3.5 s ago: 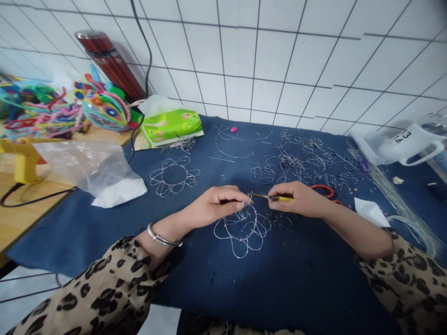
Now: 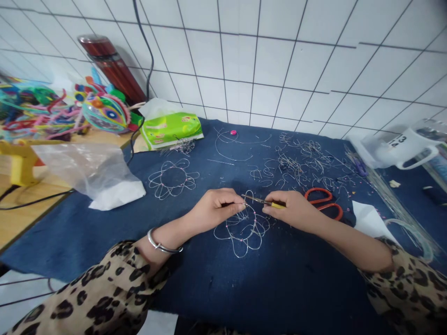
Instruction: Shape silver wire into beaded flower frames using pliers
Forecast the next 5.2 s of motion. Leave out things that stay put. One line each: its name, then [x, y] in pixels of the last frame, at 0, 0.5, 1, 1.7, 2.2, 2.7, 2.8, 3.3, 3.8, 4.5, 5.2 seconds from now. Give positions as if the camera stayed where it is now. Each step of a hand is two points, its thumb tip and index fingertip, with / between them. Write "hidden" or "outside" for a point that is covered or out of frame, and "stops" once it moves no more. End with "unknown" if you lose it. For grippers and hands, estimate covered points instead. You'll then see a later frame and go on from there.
left hand: [245, 206]/[248, 208] [242, 204]/[245, 206] [245, 209]/[250, 209] [246, 210]/[245, 211] [244, 212]/[248, 203] [240, 202]/[247, 199] [240, 201]/[244, 201] [235, 198]/[239, 203] [233, 198]/[240, 200] [234, 199]/[239, 202] [235, 201]/[240, 203]
right hand: [265, 209]/[265, 210] [270, 202]/[267, 199] [268, 202]/[266, 198] [264, 205]/[263, 202] [266, 204]/[263, 201] [262, 206]/[261, 202] [262, 206]/[260, 201] [267, 208]/[264, 203] [268, 205]/[267, 199] [267, 207]/[267, 202] [267, 209]/[265, 203]

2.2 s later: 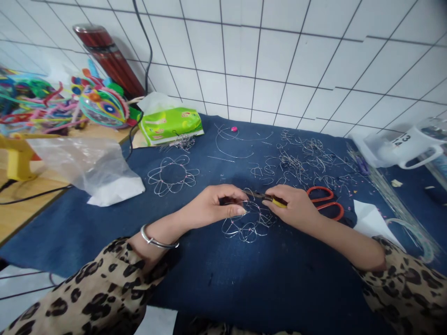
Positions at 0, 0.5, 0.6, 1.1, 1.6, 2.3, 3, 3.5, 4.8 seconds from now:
beaded silver wire flower frame: [247, 218] [239, 225] [238, 225] [237, 223] [240, 221] stops
left hand: [245, 210]/[248, 201] [241, 200]/[248, 196] [241, 198]/[245, 199] [236, 196]/[239, 201] [233, 195]/[240, 197] [234, 197]/[240, 200] [236, 198]/[241, 201] [235, 199]/[242, 201] [232, 200]/[241, 203]

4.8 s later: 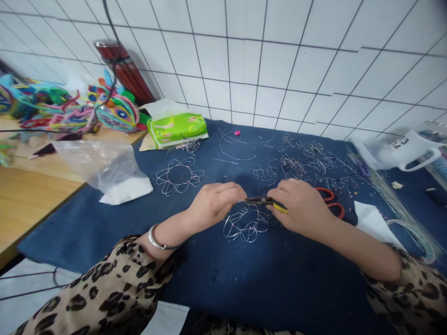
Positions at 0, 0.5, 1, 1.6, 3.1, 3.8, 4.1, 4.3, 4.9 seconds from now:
left hand: [236, 198]/[245, 201] [235, 199]/[245, 202] [236, 200]/[246, 203] [235, 199]/[246, 204] [235, 200]/[245, 205] [236, 201]/[245, 207] [241, 199]/[246, 199] [245, 201]/[248, 192] [243, 198]/[245, 200]

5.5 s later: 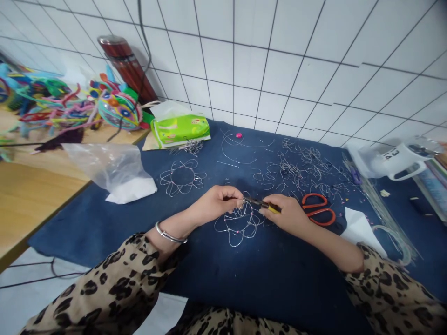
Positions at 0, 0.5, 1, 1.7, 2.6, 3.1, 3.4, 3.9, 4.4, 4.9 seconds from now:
yellow-handled pliers: [265, 205] [265, 204] [266, 204] [266, 205] [274, 197] [301, 171] [293, 172] [293, 172] [293, 170] [293, 168]
beaded silver wire flower frame: [238, 220] [237, 217] [240, 219] [239, 223] [239, 214] [264, 185] [259, 183] [261, 183] [265, 180] [266, 177]
left hand: [241, 202]/[243, 205] [243, 202]/[245, 204] [245, 204]/[246, 202] [244, 197]/[244, 202] [244, 189]/[247, 192] [281, 151]/[279, 156] [271, 154]/[268, 160] [270, 154]/[267, 160] [270, 150]/[270, 156] [270, 146]/[268, 153]
right hand: [263, 210]/[263, 208] [264, 210]/[263, 209] [265, 209]/[264, 204] [266, 211]/[265, 205] [273, 203]/[273, 195] [298, 180]/[302, 171] [290, 179]/[294, 171] [292, 178]/[295, 171] [292, 175]/[294, 169] [294, 171]/[294, 167]

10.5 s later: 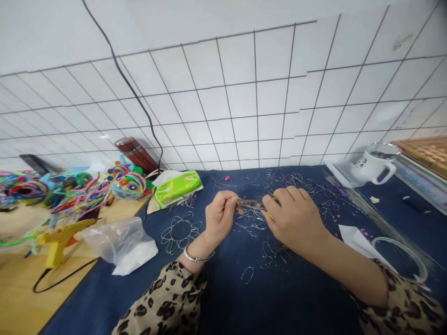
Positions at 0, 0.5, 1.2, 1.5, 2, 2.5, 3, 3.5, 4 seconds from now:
beaded silver wire flower frame: [249, 218] [250, 217] [253, 212] [255, 210] [255, 209] [254, 210] [255, 212] [255, 213] [253, 215]

